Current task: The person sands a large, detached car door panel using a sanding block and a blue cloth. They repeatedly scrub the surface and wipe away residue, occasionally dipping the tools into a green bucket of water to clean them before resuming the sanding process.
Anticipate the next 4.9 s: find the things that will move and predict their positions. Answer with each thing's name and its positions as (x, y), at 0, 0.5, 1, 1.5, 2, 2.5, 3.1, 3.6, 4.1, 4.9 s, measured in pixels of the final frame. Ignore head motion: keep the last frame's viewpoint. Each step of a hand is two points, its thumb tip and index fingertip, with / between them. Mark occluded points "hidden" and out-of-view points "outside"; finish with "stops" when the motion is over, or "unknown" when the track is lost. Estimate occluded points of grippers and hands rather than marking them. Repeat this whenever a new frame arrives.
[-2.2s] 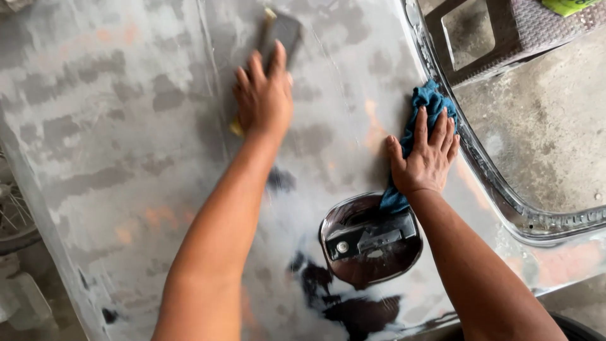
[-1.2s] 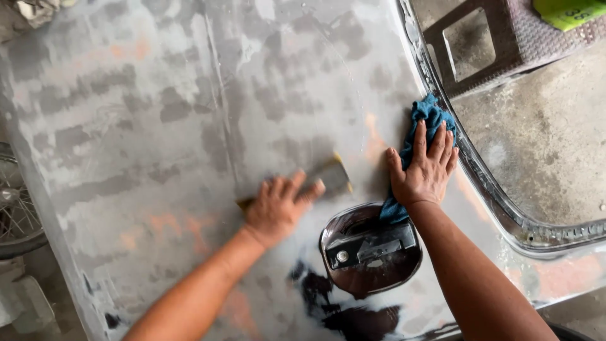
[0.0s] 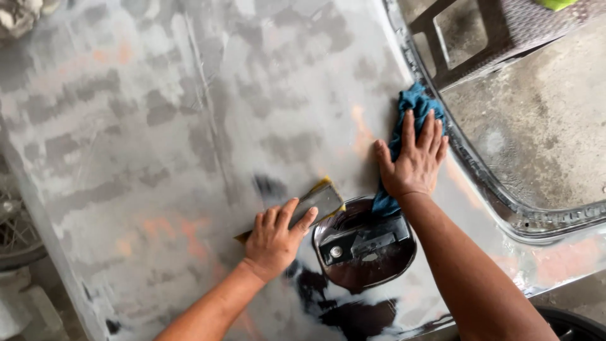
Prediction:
sanding block with yellow sandpaper: (294, 216) (322, 81) (297, 51) (264, 285) (269, 301) (280, 319) outside (313, 331) (404, 276) (204, 306)
blue cloth: (411, 134) (413, 135) (415, 132) (378, 120) (245, 150) (476, 201) (300, 284) (513, 252) (511, 240) (340, 298)
left hand: (303, 228)/(316, 207) (337, 91)/(342, 59) (313, 57)/(307, 24) (283, 289)/(272, 269) (287, 300)/(269, 286) (296, 318)/(284, 305) outside/(277, 340) (326, 334)/(324, 319) (418, 284)/(429, 264) (223, 309)/(213, 295)
right hand: (379, 140)/(411, 108) (382, 143)/(410, 112) (387, 143)/(408, 111) (345, 135)/(355, 92) (263, 215)/(244, 177) (458, 232)/(470, 202) (297, 321)/(289, 293) (484, 272)/(513, 248) (475, 257)/(505, 232) (304, 324)/(323, 290)

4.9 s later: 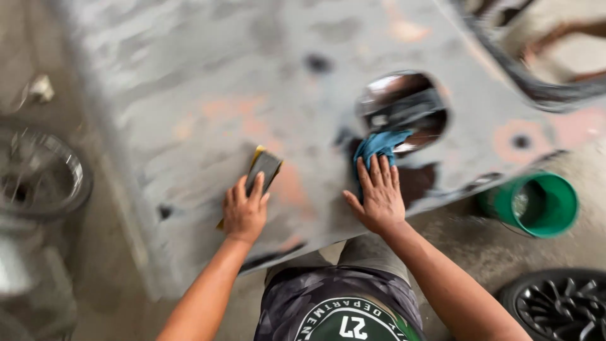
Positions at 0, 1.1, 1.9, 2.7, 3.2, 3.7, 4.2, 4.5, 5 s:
sanding block with yellow sandpaper: (251, 188) (184, 267) (173, 221) stops
blue cloth: (378, 159) (195, 192) (295, 170) stops
left hand: (267, 195)/(261, 174) (200, 268)/(184, 253) (189, 223)/(177, 205) (192, 224)/(180, 205) stops
right hand: (345, 193)/(361, 157) (204, 231)/(195, 206) (279, 197)/(295, 170) (281, 198)/(297, 172) stops

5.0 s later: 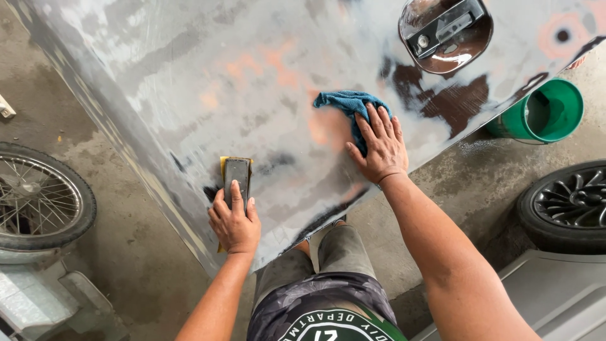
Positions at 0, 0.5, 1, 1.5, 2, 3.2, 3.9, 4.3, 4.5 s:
sanding block with yellow sandpaper: (234, 199) (236, 199) (236, 200) (235, 204) (304, 161) (327, 25) (319, 22) (323, 30) (366, 80)
blue cloth: (358, 112) (359, 113) (359, 113) (380, 108) (368, 109) hidden outside outside outside
left hand: (252, 200)/(235, 181) (251, 201)/(235, 182) (253, 201)/(236, 183) (253, 203)/(237, 185) (318, 170)/(312, 145) (340, 33)/(327, 7) (335, 27)/(320, 0) (341, 39)/(329, 10) (380, 93)/(377, 62)
right hand: (347, 144)/(359, 112) (348, 145)/(359, 113) (348, 145)/(359, 114) (359, 134)/(382, 104) (353, 151)/(356, 114) unknown

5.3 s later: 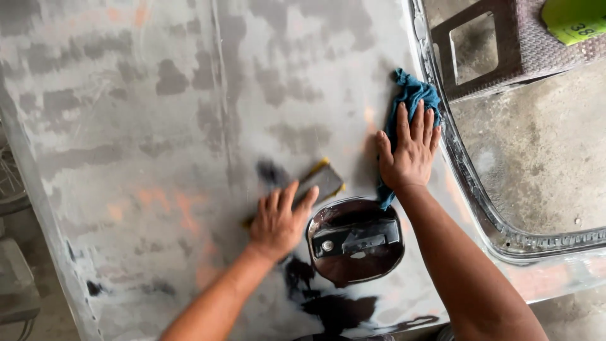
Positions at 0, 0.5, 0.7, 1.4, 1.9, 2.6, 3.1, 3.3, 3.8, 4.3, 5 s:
sanding block with yellow sandpaper: (298, 197) (313, 170) (305, 162) (279, 84) (296, 202) (276, 119) (282, 267) (250, 294) (222, 277) (257, 227) (280, 285)
blue cloth: (411, 121) (415, 119) (414, 121) (410, 121) (413, 121) (408, 120) (397, 108) (284, 76) (289, 272) (357, 269) (361, 267)
left hand: (306, 202)/(313, 178) (323, 177)/(331, 149) (311, 170)/(323, 144) (294, 103)/(297, 74) (303, 206)/(319, 184) (293, 134)/(300, 109) (281, 279)/(298, 259) (265, 304)/(258, 283) (239, 281)/(229, 264) (275, 240)/(274, 219) (297, 293)/(299, 277)
right hand: (380, 133)/(403, 105) (383, 132)/(404, 103) (383, 131)/(404, 102) (380, 133)/(401, 104) (384, 133)/(406, 104) (379, 132)/(401, 102) (358, 121)/(383, 84) (263, 128)/(267, 79) (296, 312)/(289, 285) (336, 294)/(362, 272) (338, 292)/(364, 269)

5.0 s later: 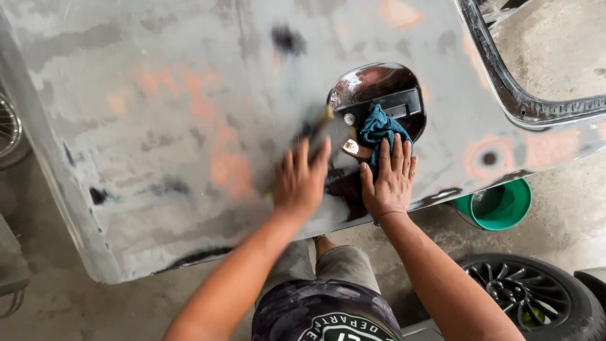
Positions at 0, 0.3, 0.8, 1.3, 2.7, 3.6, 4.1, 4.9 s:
sanding block with yellow sandpaper: (305, 156) (295, 143) (315, 188) (296, 222) (117, 180) (310, 172) (306, 167) (257, 115)
blue cloth: (384, 135) (383, 140) (383, 135) (383, 135) (255, 135) (403, 140) (416, 132) (425, 128)
left hand: (323, 167)/(326, 140) (316, 151)/(319, 125) (323, 195)/(329, 172) (304, 227)/(311, 206) (140, 181)/(115, 160) (322, 178)/(318, 151) (320, 180)/(322, 153) (289, 116)/(274, 110)
right hand: (363, 167)/(387, 140) (366, 169)/(385, 141) (365, 171)/(383, 143) (362, 167)/(381, 139) (258, 160)/(256, 134) (404, 186)/(402, 154) (410, 173)/(420, 139) (424, 169)/(430, 137)

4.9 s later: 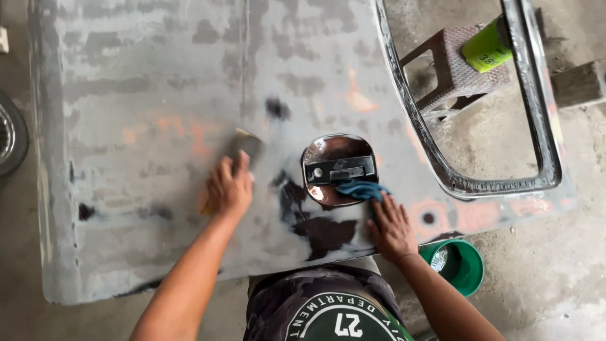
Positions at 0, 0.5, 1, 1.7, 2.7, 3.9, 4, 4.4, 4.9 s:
sanding block with yellow sandpaper: (232, 170) (213, 225) (211, 234) (296, 233) (276, 190) (300, 154) (329, 140) (364, 191) (345, 129)
blue cloth: (366, 193) (400, 193) (260, 121) (384, 196) (388, 202) (243, 201) (246, 192) (245, 181) (245, 180)
left hand: (256, 173)/(246, 168) (236, 214)/(215, 202) (227, 243)/(219, 221) (297, 238)/(306, 216) (288, 194)/(277, 170) (262, 209)/(259, 184) (263, 198)/(260, 174) (266, 187)/(260, 164) (266, 191)/(253, 170)
right hand: (365, 227)/(371, 200) (384, 193)/(397, 170) (243, 141)/(243, 116) (378, 225)/(386, 198) (384, 220)/(385, 207) (297, 168)/(276, 146) (325, 152)/(311, 128) (364, 198)/(352, 179) (344, 142)/(340, 122)

